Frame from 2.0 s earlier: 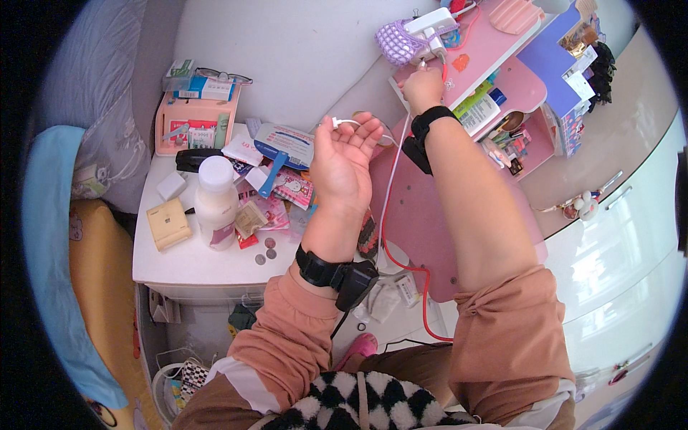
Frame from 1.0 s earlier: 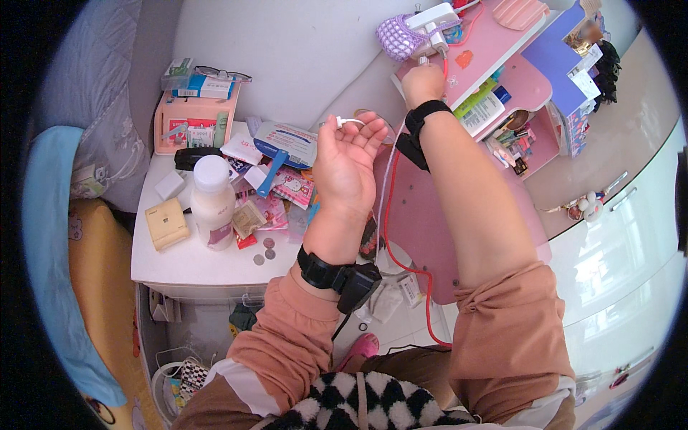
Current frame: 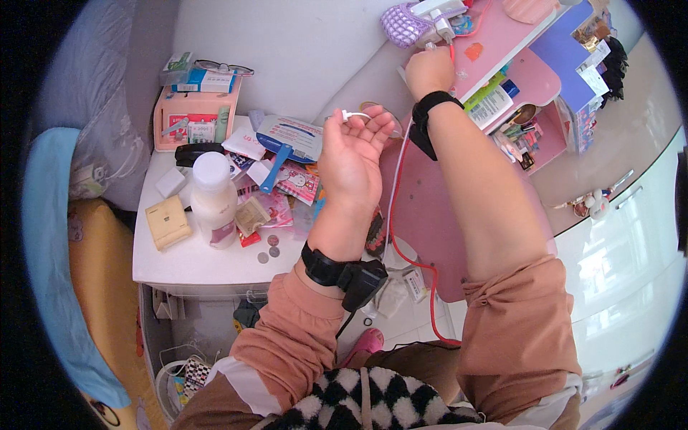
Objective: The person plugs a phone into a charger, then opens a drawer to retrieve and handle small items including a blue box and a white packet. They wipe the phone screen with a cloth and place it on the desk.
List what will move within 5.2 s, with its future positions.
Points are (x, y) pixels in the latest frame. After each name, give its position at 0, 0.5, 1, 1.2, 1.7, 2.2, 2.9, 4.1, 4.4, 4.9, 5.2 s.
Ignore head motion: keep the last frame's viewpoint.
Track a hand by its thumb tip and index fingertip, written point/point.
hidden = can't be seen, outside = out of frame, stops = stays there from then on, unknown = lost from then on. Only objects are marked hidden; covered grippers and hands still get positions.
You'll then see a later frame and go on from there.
white charging cable: (363, 115) (361, 115) (361, 115) (362, 115) (362, 115) hidden hidden (352, 110) (376, 125) (381, 150) (409, 156)
right hand: (424, 49)/(429, 54) (423, 56)/(415, 58) (425, 57)/(427, 62) (426, 58)/(436, 60) (428, 60)/(441, 60) (427, 59)/(443, 60) (430, 55)/(432, 53) (406, 41)/(411, 48) (568, 120)/(548, 120) (536, 239)/(537, 225) (515, 266)/(524, 229)

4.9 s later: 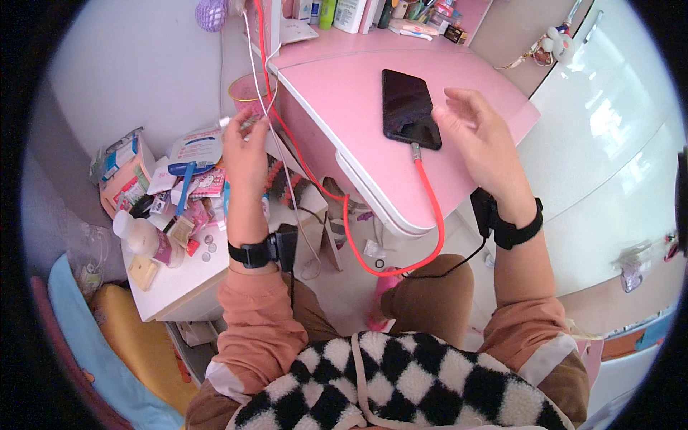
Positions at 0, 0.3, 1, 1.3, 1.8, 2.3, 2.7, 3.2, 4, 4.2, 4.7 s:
white charging cable: (249, 116) (260, 108) (334, 67) (335, 65) (332, 66) (330, 68) (323, 69) (244, 117) (233, 133) stops
left hand: (262, 117)/(253, 112) (282, 121)/(262, 112) (395, 140)/(380, 85) (394, 148)/(375, 83) (403, 152)/(374, 87) (400, 155)/(373, 90) (389, 140)/(376, 83) (286, 161)/(275, 143) (246, 178)/(241, 171) (252, 180)/(244, 171) outside/(516, 417)
right hand: (439, 109)/(448, 90) (426, 155)/(429, 103) (457, 119)/(436, 96) (462, 117)/(437, 98) (462, 123)/(439, 99) (463, 122)/(439, 100) (467, 123)/(447, 100) (497, 195)/(491, 181) (484, 203)/(477, 195) (483, 203)/(476, 196) (468, 205)/(462, 199)

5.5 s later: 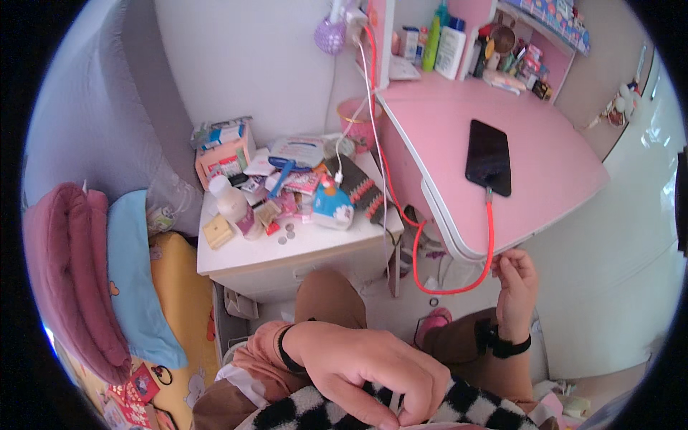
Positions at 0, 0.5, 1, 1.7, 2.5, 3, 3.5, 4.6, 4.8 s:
gray and coral knitted pouch: (358, 187) (358, 187) (358, 187) (358, 187) (342, 204) (293, 194) (419, 75) hidden hidden
left hand: outside/(404, 423) (405, 426)/(432, 412) (402, 383)/(421, 359) (382, 286)/(384, 266) (354, 201)/(333, 184) (281, 203)/(257, 194) (391, 60)/(391, 51) (359, 293)/(359, 286) (364, 291)/(363, 286)
right hand: (506, 258)/(502, 255) (502, 264)/(496, 259) (501, 267)/(497, 261) (495, 305)/(489, 298) (487, 308)/(482, 303) (486, 311)/(482, 306) (486, 316)/(481, 310) unknown

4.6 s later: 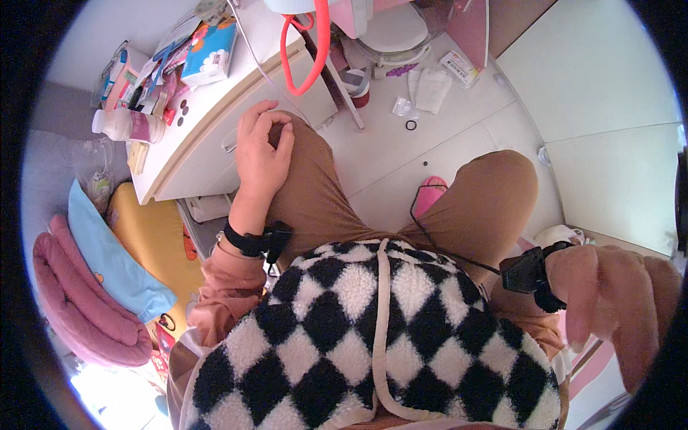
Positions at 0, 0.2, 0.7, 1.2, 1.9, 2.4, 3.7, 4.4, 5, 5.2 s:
small white packet: (405, 109) (405, 109) (405, 109) (405, 109) (405, 109) (405, 109) (400, 95) (398, 81) (361, 80) (349, 103)
left hand: (286, 126)/(283, 118) (290, 122)/(286, 116) (289, 127)/(287, 120) (289, 128)/(285, 121) (291, 133)/(287, 126) (290, 135)/(286, 128) (278, 122)/(275, 113) (289, 104)/(285, 97) (347, 105)/(340, 97) (312, 114)/(317, 104)

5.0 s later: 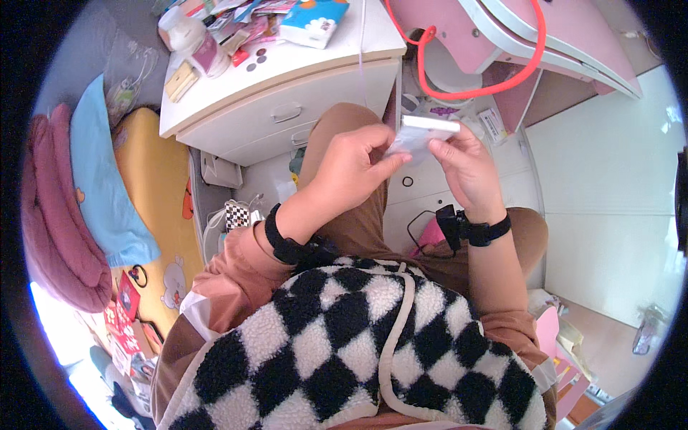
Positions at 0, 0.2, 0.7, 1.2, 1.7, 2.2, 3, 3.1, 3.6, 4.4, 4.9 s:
small white packet: (419, 138) (399, 160) (406, 193) (415, 181) (424, 198) (421, 208) (417, 212) (410, 213) (404, 214) (387, 226) (392, 247)
left hand: (399, 161)/(395, 150) (366, 159)/(378, 154) (397, 155)/(405, 137) (407, 185)/(399, 177) (420, 200)/(422, 182) (419, 201)/(406, 191) (429, 184)/(418, 181) (422, 184)/(412, 179) (408, 169)/(399, 165) (380, 181)/(370, 171) (373, 208)/(360, 189)
right hand: (434, 140)/(430, 126) (432, 150)/(426, 123) (412, 179)/(413, 161) (426, 177)/(431, 172) (426, 187)/(436, 183) (423, 186)/(426, 182) (449, 177)/(444, 174) (444, 177)/(440, 175) (439, 181)/(439, 186) (399, 187)/(403, 189) (401, 206)/(409, 205)

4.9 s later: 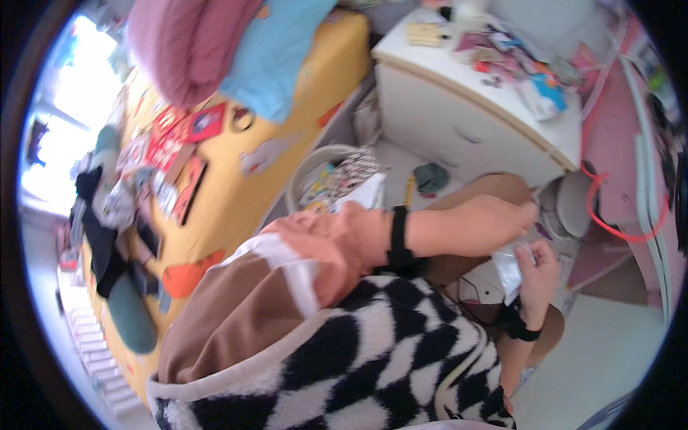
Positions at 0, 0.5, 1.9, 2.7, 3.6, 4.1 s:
small white packet: (509, 269) (508, 251) (533, 257) (535, 262) stops
checkered phone case: (353, 172) (353, 172) (323, 160) hidden (327, 197) (327, 197)
looped white cable: (333, 150) (333, 150) (333, 150) (345, 155) (361, 143) (345, 148)
left hand: (514, 235)/(518, 216) (502, 222)/(501, 219) (333, 174)/(323, 140) (359, 200)/(349, 181) (351, 155)/(364, 139) (343, 157)/(340, 160)
right hand: (516, 252)/(521, 255) (517, 236)/(516, 231) (549, 241)/(545, 240) (550, 250)/(546, 247) stops

